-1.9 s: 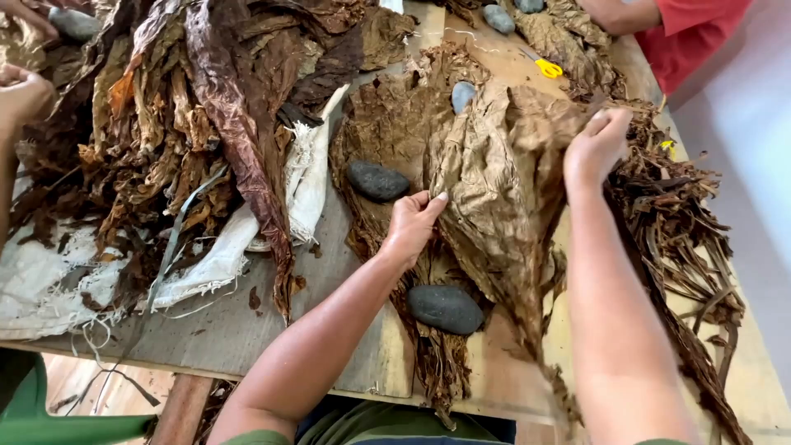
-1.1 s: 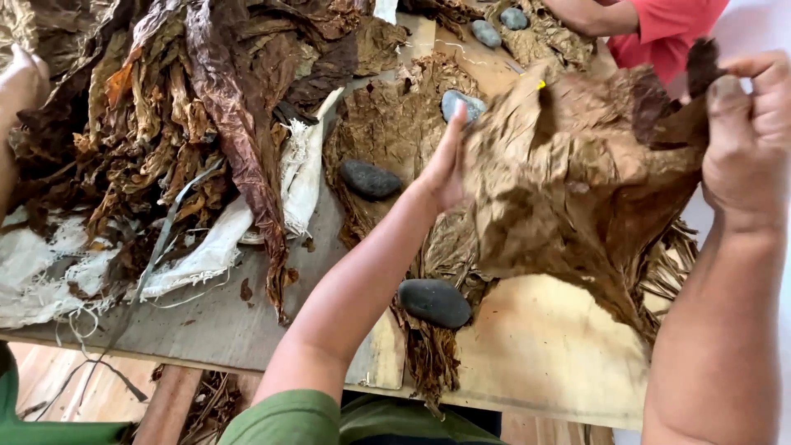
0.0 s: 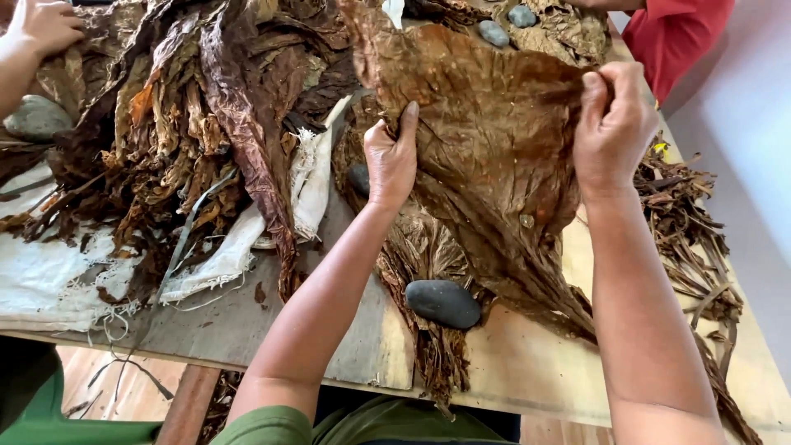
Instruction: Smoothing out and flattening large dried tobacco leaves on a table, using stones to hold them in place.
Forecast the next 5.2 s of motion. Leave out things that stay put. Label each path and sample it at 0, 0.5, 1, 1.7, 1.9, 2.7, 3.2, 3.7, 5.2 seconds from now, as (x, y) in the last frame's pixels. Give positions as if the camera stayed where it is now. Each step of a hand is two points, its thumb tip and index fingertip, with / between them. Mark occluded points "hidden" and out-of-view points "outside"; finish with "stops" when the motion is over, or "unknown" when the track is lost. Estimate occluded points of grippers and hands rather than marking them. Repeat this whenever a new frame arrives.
large tan tobacco leaf: (494, 161) (507, 166) (478, 204) (464, 186) (475, 166) (481, 123) (474, 129) (479, 127) (473, 159)
left hand: (413, 108)/(426, 119) (412, 115)/(416, 114) (437, 116)/(445, 111) (417, 110)/(418, 115) (462, 36)/(448, 31) (452, 108)/(440, 111) (446, 89)/(448, 91) (424, 82)/(414, 91) (417, 95)/(397, 119)
right hand: (596, 69)/(595, 87) (635, 67)/(634, 85) (479, 131)/(482, 83) (500, 72)/(494, 72) (505, 59)/(496, 59) (520, 22)/(516, 35) (504, 85)/(499, 72) (552, 51)/(554, 61) (561, 103)/(562, 115)

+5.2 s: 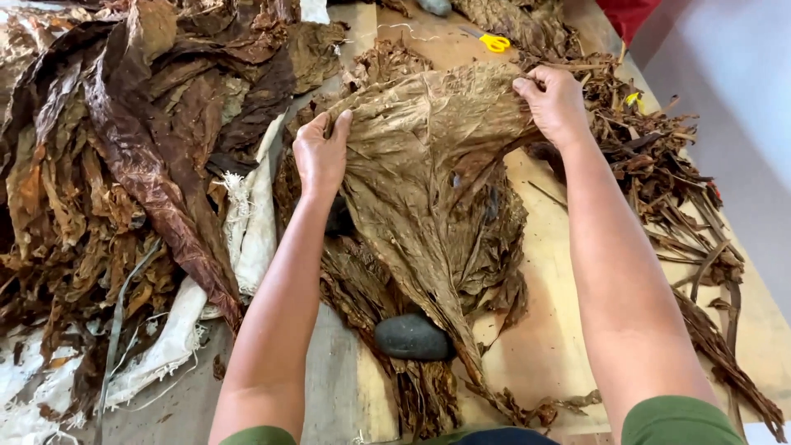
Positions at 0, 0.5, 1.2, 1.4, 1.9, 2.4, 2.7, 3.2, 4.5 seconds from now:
large tan tobacco leaf: (426, 167) (426, 185) (424, 192) (424, 183) (415, 177) (410, 160) (419, 176) (400, 178) (369, 189)
left hand: (346, 110)/(328, 143) (348, 135)/(348, 154) (329, 147)/(327, 150) (328, 138)/(329, 152) (362, 147)/(362, 163) (419, 225)/(387, 227) (416, 197)/(376, 192) (397, 181)/(397, 187) (367, 199)/(359, 213)
right hand: (513, 82)/(517, 95) (496, 130)/(499, 124) (535, 146)/(534, 151) (536, 141)/(532, 145) (492, 149)/(515, 147) (475, 251)/(475, 230) (550, 346)/(534, 359) (494, 279)/(450, 296) (410, 209)/(408, 238)

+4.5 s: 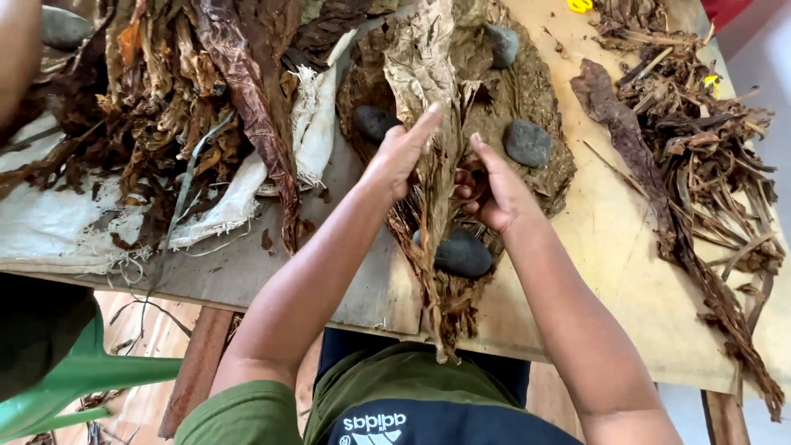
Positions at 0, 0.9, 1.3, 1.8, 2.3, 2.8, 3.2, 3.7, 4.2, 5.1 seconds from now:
large tan tobacco leaf: (439, 105) (451, 115) (466, 119) (499, 65) (464, 128) (460, 126) (465, 115) (445, 125) (456, 127) (463, 125)
large oval dark stone: (455, 253) (455, 253) (455, 253) (455, 253) (455, 253) (455, 253) (451, 248) (495, 249) (452, 274) (436, 274)
left hand: (438, 110)/(418, 135) (433, 97)/(435, 104) (459, 71)/(465, 81) (420, 18)/(425, 47) (405, 129)/(403, 128) (425, 134)/(405, 139) (472, 175)/(436, 175) (462, 177)/(434, 174) (441, 208)/(418, 204) (412, 134)/(399, 139)
right hand: (477, 128)/(464, 162) (509, 126)/(496, 147) (518, 107)/(510, 113) (616, 15)/(607, 33) (530, 127)/(536, 122) (526, 166)/(522, 162) (477, 272)/(475, 230) (493, 281)/(497, 227) (462, 311)/(456, 245) (515, 159)/(529, 127)

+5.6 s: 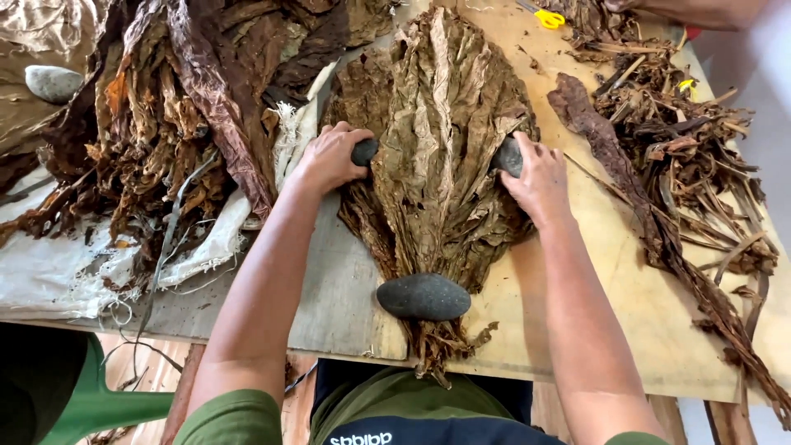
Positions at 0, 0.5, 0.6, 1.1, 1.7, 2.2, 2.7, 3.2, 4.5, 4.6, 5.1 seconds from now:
medium black stone: (361, 151) (331, 121) (330, 129) (323, 136) stops
round speckled gray stone: (509, 156) (579, 160) (578, 161) (591, 167) stops
left hand: (363, 177)/(370, 141) (345, 142)/(312, 115) (343, 148)/(314, 120) (403, 148)/(391, 158) (399, 131)/(374, 146) (365, 139)/(360, 132) (364, 142)/(360, 134) (363, 142)/(362, 137) (429, 153)/(403, 127) stops
right hand: (502, 177)/(513, 136) (565, 177)/(598, 148) (566, 172)/(596, 151) (497, 140)/(500, 146) (503, 141)/(527, 150) (516, 151)/(525, 156) (547, 145)/(556, 151) (546, 162)/(555, 160) (495, 154)/(523, 141) (495, 155)/(525, 141) (526, 170)/(556, 154)

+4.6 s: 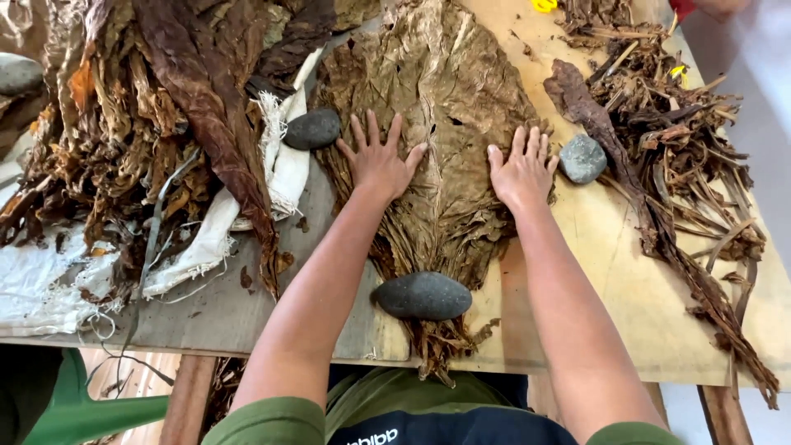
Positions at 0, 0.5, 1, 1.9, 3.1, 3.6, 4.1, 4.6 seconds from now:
flat blue-gray stone: hidden hidden hidden hidden (487, 10) outside (464, 8) (471, 18)
left hand: (425, 144)/(397, 119) (424, 146)/(395, 116) (454, 132)/(430, 95) (449, 134)/(421, 98) (446, 128)/(417, 88) (403, 54)/(382, 48) (380, 30)/(385, 37) (396, 3)/outside
right hand: (491, 146)/(520, 131) (522, 161)/(552, 144) (452, 90)/(457, 68) (472, 57)/(494, 36) (501, 38)/(494, 25) outside (464, 17)/(469, 12) (466, 31)/(481, 25)

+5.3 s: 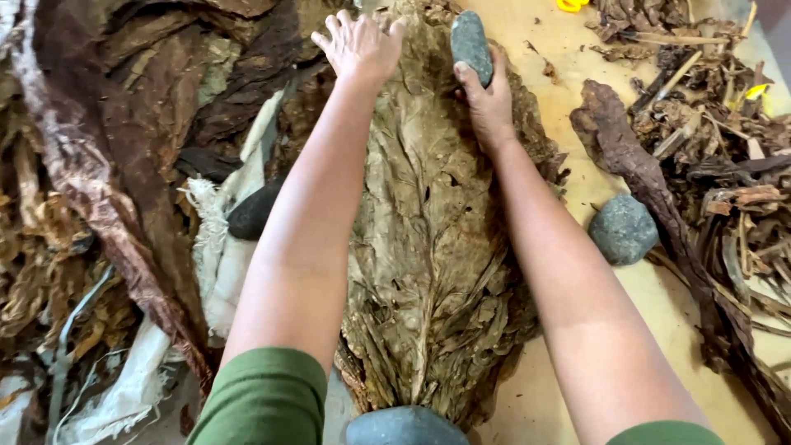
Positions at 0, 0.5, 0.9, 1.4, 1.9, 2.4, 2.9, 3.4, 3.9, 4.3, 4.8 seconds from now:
medium black stone: (253, 213) (253, 213) (253, 213) (253, 213) (253, 213) (280, 219) (268, 224) (283, 214) stops
flat blue-gray stone: (471, 48) (471, 52) (479, 44) (431, 35) (402, 54) (410, 80) stops
left hand: (400, 22)/(365, 21) (366, 26)/(381, 27) (433, 100)/(394, 62) (423, 122)/(387, 74) (413, 106)/(384, 71) (259, 200)/(261, 173) (327, 247)/(306, 247) (288, 221)/(270, 187) (266, 250)/(251, 193) (275, 244)/(252, 195) (291, 235)/(247, 189)
right hand: (459, 65)/(485, 43) (458, 68)/(485, 45) (462, 59)/(490, 38) (414, 55)/(452, 14) (411, 68)/(449, 17) (598, 257)/(622, 223) (601, 260)/(632, 230) (603, 262)/(632, 231) (612, 259)/(625, 234) stops

